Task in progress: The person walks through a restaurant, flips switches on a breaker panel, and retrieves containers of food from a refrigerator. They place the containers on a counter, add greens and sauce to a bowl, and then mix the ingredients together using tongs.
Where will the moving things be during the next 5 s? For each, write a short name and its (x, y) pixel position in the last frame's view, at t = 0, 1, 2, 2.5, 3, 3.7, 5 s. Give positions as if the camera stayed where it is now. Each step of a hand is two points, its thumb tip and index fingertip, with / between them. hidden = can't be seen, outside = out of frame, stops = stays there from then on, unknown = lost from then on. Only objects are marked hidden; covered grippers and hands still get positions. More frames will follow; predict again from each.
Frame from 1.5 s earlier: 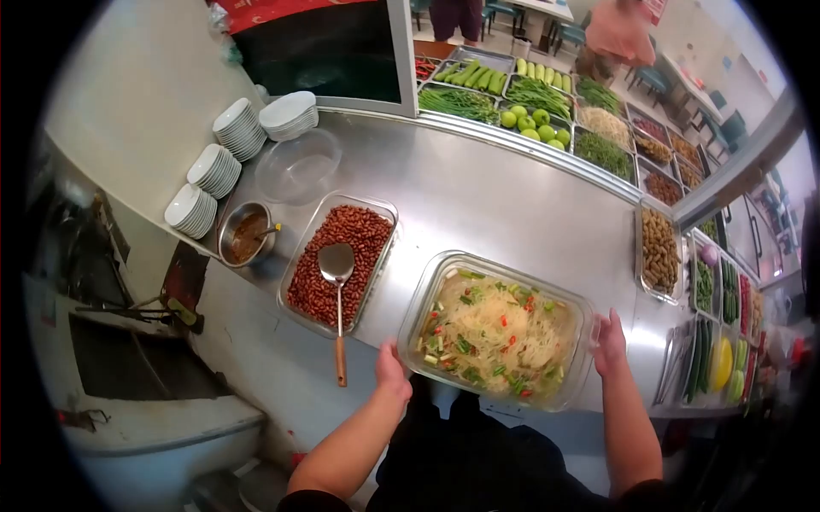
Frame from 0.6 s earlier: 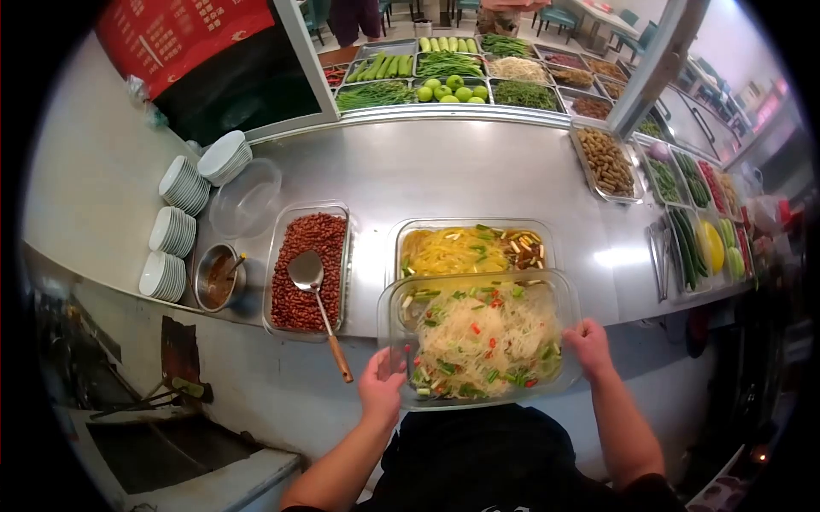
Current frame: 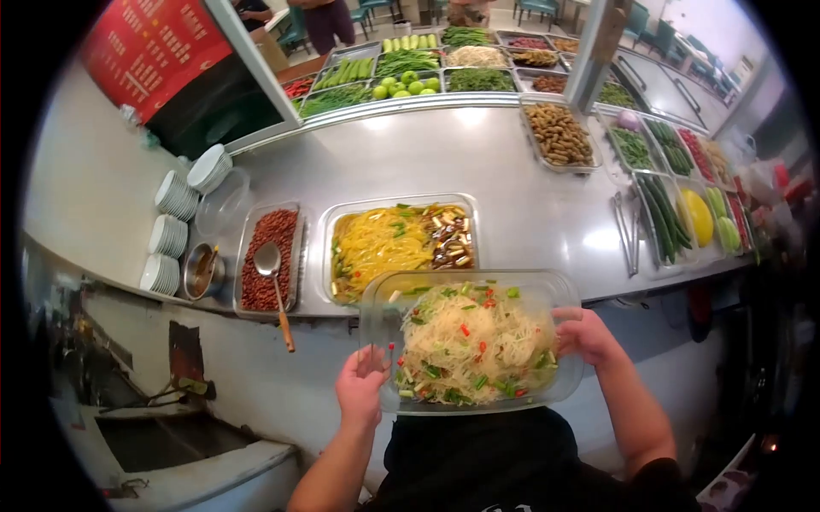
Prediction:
glass tray of white noodle salad: (471, 342) (517, 218) (476, 148) stops
glass tray of yellow shredded salad: (400, 248) (400, 248) (400, 248) (400, 248) (389, 251) (386, 299) (324, 184)
left hand: (382, 369)/(371, 345) (536, 261)/(532, 248) (483, 173)/(483, 175) (481, 190)/(470, 177) (318, 261)/(315, 273) (322, 327)/(318, 336) (262, 306)/(260, 314)
right hand: (559, 324)/(554, 313) (550, 260)/(549, 258) (563, 172)/(553, 178) (529, 196)/(526, 208) (453, 235)/(461, 242) (448, 269)/(460, 274) (370, 189)/(365, 187)

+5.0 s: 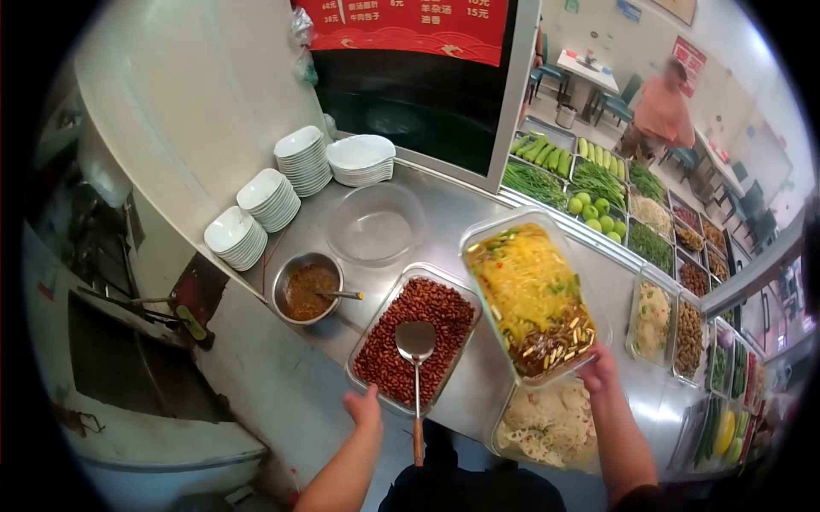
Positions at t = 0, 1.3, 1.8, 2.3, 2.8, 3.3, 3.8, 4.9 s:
glass tray of yellow shredded salad: (532, 298) (476, 240) (474, 232) stops
glass tray of lotus root slices: (551, 422) (551, 422) (551, 422) (551, 422) (553, 411) (561, 413) (542, 458) (493, 459)
glass tray of edamame: hidden hidden hidden hidden hidden hidden (569, 390) (571, 412)
left hand: (368, 386)/(358, 391) (369, 394)/(369, 400) (378, 382)/(381, 387) (366, 384)/(356, 385) (496, 426)/(486, 423) (504, 426)/(494, 423) (477, 480)/(465, 481) (445, 494)/(447, 463)
right hand: (590, 347)/(580, 338) (483, 288)/(473, 295) (476, 277)/(468, 290) (565, 320)/(566, 319) (600, 432)/(604, 437) (604, 430)/(609, 435) (590, 462)/(597, 465) (609, 444)/(610, 444)

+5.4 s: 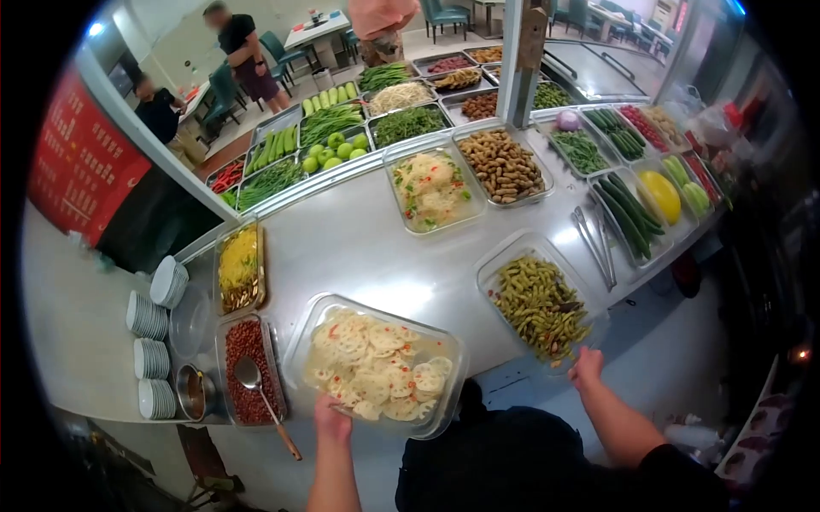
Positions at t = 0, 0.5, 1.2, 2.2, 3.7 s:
glass tray of lotus root slices: (375, 365) (447, 322) (450, 311) (475, 289) (422, 322)
glass tray of edamame: (539, 303) (563, 274) (575, 250) stops
left hand: (339, 400)/(337, 370) (401, 327)/(410, 309) (409, 300)/(387, 288) (576, 235)/(553, 211) (390, 384)/(388, 390)
right hand: (581, 348)/(578, 356) (594, 323)/(591, 330) (608, 303)/(603, 315) (583, 221)/(573, 196) (484, 336)/(474, 300)

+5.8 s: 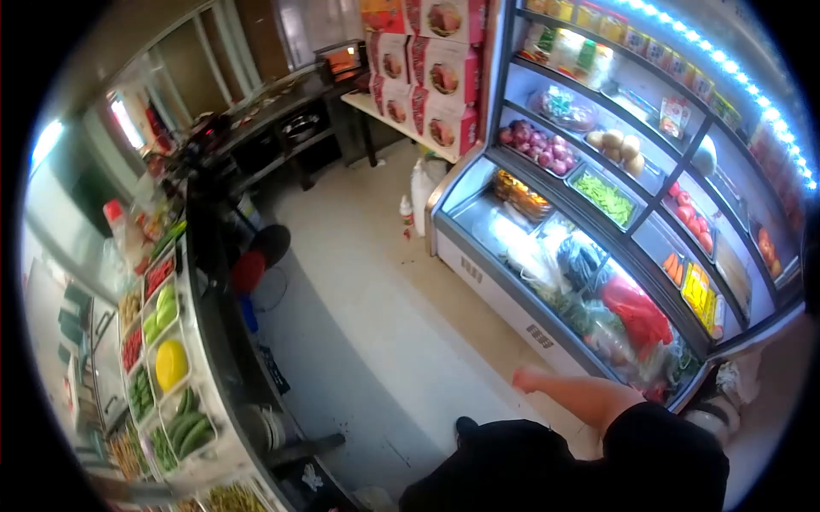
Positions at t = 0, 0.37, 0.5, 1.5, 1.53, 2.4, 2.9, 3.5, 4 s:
glass tray of tofu skin and carrot salad: (521, 196) (521, 196) (521, 196) hidden hidden (501, 194) (498, 199) (496, 198) (492, 193)
left hand: (346, 511)/(338, 511) (368, 350)/(359, 347) (376, 306)/(369, 302) (496, 161)/(497, 166) (496, 161)/(497, 166) (484, 176)/(477, 177) (470, 173)/(469, 181) (471, 175)/(475, 180) (461, 173)/(464, 178)
right hand: (518, 387)/(520, 386) (516, 307)/(513, 311) (516, 278)/(514, 280) (547, 194)/(542, 195) (547, 192)/(541, 193) (524, 210)/(525, 213) (545, 203)/(541, 203) (544, 196)/(540, 194) (542, 193)/(537, 193)

